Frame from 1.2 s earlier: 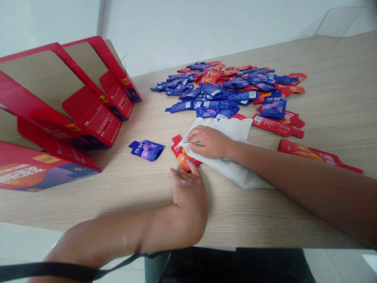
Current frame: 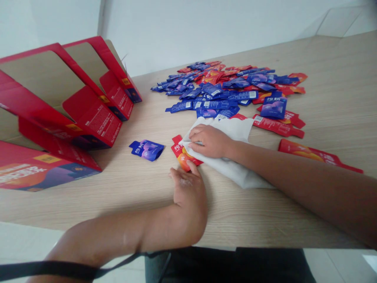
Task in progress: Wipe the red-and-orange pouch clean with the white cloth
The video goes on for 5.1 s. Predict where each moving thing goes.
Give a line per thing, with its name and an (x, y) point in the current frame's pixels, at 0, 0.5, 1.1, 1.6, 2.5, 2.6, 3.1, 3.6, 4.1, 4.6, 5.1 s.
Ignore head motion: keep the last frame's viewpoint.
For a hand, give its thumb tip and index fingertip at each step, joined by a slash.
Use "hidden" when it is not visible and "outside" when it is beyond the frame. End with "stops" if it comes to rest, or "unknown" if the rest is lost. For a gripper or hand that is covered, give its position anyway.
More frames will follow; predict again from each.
right hand: (190, 146)/(193, 148) (189, 150)/(191, 151) (189, 150)/(191, 152) (189, 146)/(192, 148) (188, 148)/(191, 150) (189, 146)/(192, 148) (189, 155)/(192, 158) (189, 145)/(192, 147) (189, 151)/(191, 153) (189, 145)/(193, 147) (185, 147)/(188, 151)

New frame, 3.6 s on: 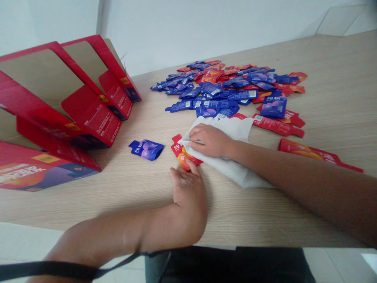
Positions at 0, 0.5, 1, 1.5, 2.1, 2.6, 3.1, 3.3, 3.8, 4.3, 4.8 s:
white cloth: (228, 155) (226, 156) (228, 155) (224, 158) (219, 163) (223, 161) (224, 160) (224, 159) (223, 161) (226, 157) (227, 156)
red-and-orange pouch: (186, 154) (185, 156) (186, 155) (185, 155) (176, 141) (187, 166) (187, 163) (187, 163) (187, 164) (188, 160) (190, 157)
right hand: (188, 145)/(192, 147) (189, 150)/(190, 152) (189, 144)/(193, 147) (185, 147)/(187, 150) (183, 164)/(182, 167) (184, 156)/(181, 158) (186, 157)/(187, 160) (186, 153)/(187, 156) (185, 154)/(189, 157) (188, 148)/(193, 151) (189, 143)/(194, 146)

